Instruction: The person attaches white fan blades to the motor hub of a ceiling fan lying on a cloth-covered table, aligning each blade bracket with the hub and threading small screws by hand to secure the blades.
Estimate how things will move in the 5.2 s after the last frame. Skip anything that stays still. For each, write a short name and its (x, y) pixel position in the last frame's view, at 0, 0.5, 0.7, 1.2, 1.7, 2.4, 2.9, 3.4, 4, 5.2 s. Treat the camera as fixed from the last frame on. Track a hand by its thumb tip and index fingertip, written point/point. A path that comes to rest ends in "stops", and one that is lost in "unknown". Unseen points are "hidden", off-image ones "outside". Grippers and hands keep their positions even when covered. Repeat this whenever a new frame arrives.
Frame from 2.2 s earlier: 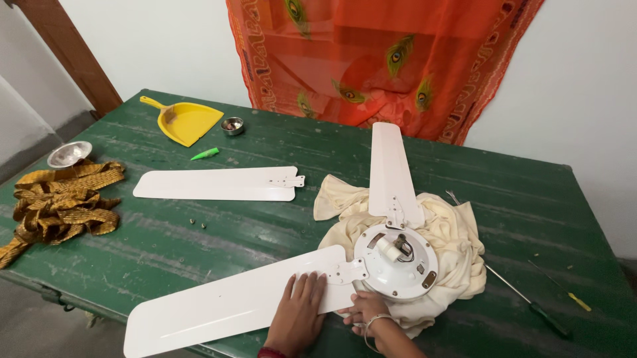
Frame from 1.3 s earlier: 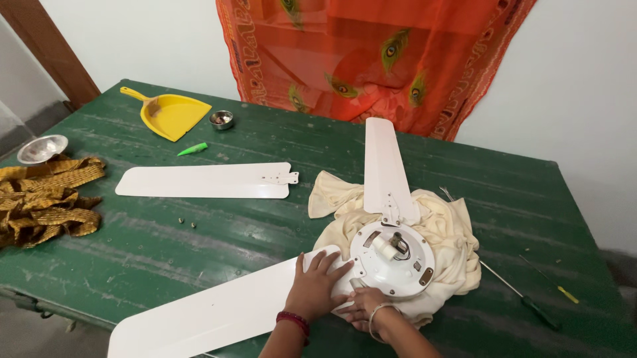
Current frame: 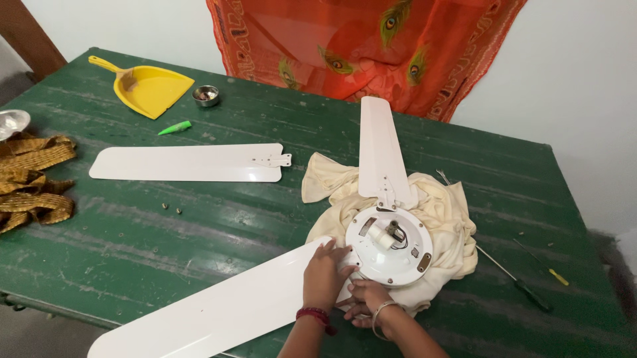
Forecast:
white fan blade: (219, 314) (221, 316) (220, 315) (221, 315) (222, 315) (231, 298) hidden hidden (241, 305) (235, 309)
small metal screw: (179, 211) (179, 211) (179, 211) (179, 211) (179, 211) (179, 211) (179, 211) (189, 212) (240, 242) hidden
left hand: (355, 268)/(349, 244) (357, 269)/(345, 247) (355, 270)/(346, 249) (356, 271)/(347, 250) (357, 265)/(351, 249) (360, 244)/(353, 236) unknown
right hand: (346, 282)/(343, 288) (347, 282)/(342, 289) (346, 281)/(341, 288) (354, 283)/(363, 295) (357, 258)/(356, 265) (247, 220)/(252, 221) (177, 211)/(177, 198) (184, 209)/(183, 208) (226, 242)/(227, 242) (396, 261)/(400, 253)

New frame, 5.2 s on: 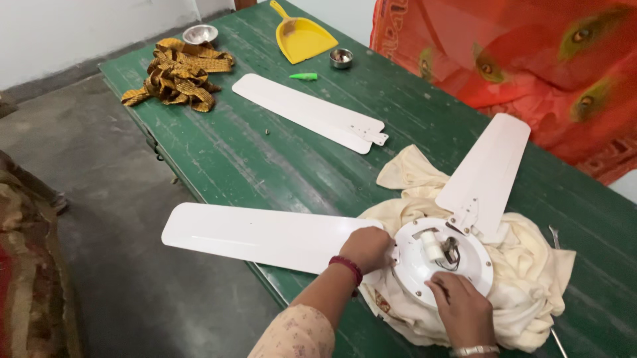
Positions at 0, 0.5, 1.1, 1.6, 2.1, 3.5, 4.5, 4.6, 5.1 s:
small metal screw: hidden hidden hidden (413, 239) (397, 235) hidden hidden hidden hidden
left hand: (390, 262)/(388, 252) (391, 262)/(390, 250) (392, 261)/(392, 248) (396, 264)/(397, 244) stops
right hand: (429, 285)/(438, 280) (431, 298)/(433, 289) (435, 291)/(429, 281) (420, 245)/(419, 238) (408, 235)/(404, 228) (404, 243)/(404, 238) stops

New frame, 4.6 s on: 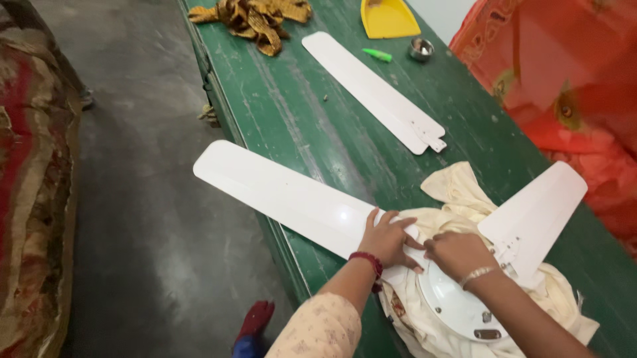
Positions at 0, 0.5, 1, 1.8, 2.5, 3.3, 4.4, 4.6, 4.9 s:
right hand: (432, 257)/(435, 255) (432, 258)/(430, 255) (422, 246)/(439, 252) (423, 256)/(430, 249) (423, 254)/(429, 251) (433, 257)/(428, 249) (433, 254)/(439, 250) (432, 259)/(423, 249) (428, 258)/(431, 250)

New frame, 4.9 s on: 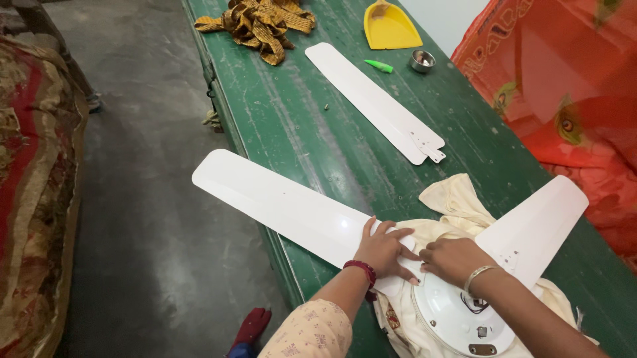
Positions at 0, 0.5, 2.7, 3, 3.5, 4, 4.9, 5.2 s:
white fan blade: (294, 212) (300, 214) (295, 230) (293, 225) (289, 222) (294, 216) (286, 211) (284, 209)
small metal screw: (326, 106) (326, 106) (333, 97) (336, 105) (342, 118) (424, 187) (415, 275) (410, 273)
right hand: (424, 270)/(427, 262) (409, 252)/(417, 242) (324, 88)/(319, 86) (328, 101)/(323, 101) (336, 112)/(336, 113) (428, 183)/(424, 188) (412, 268)/(411, 262) (407, 270)/(414, 263)

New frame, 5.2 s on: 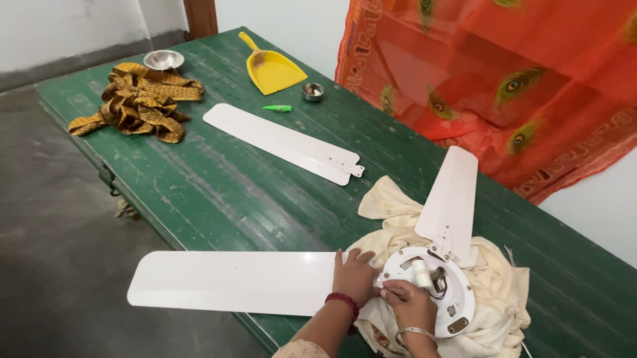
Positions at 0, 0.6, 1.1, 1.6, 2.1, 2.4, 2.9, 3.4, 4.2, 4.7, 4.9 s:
right hand: (379, 287)/(381, 277) (393, 287)/(389, 280) (405, 290)/(398, 282) (398, 287)/(395, 280) (395, 288)/(388, 285) (392, 287)/(391, 284) (385, 289)/(393, 283) (390, 285)/(389, 283) (387, 288)/(390, 286) (391, 291)/(386, 284) (384, 291)/(389, 284)

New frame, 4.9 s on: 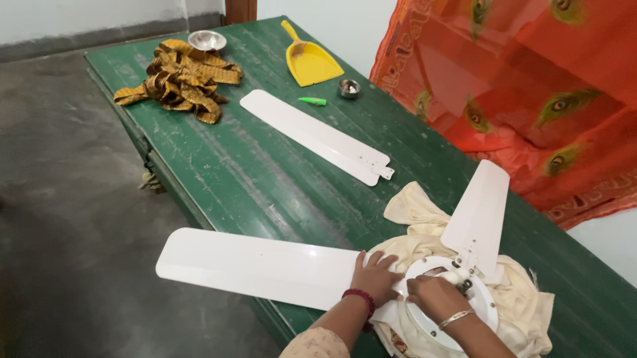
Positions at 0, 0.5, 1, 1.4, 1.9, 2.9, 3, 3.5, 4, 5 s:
left hand: (403, 300)/(407, 276) (404, 300)/(407, 275) (404, 301)/(407, 276) (403, 299)/(406, 276) (401, 299)/(404, 277) (401, 301)/(404, 277) (401, 301)/(404, 276) (402, 300)/(405, 276) (405, 267)/(401, 251) (287, 270)/(277, 273)
right hand: (403, 298)/(409, 291) (405, 295)/(408, 292) (411, 294)/(409, 290) (409, 297)/(411, 289) (404, 298)/(409, 293) (402, 297)/(409, 290) (407, 298)/(408, 288) (403, 290)/(410, 288) (454, 266)/(453, 264) (456, 268)/(448, 258)

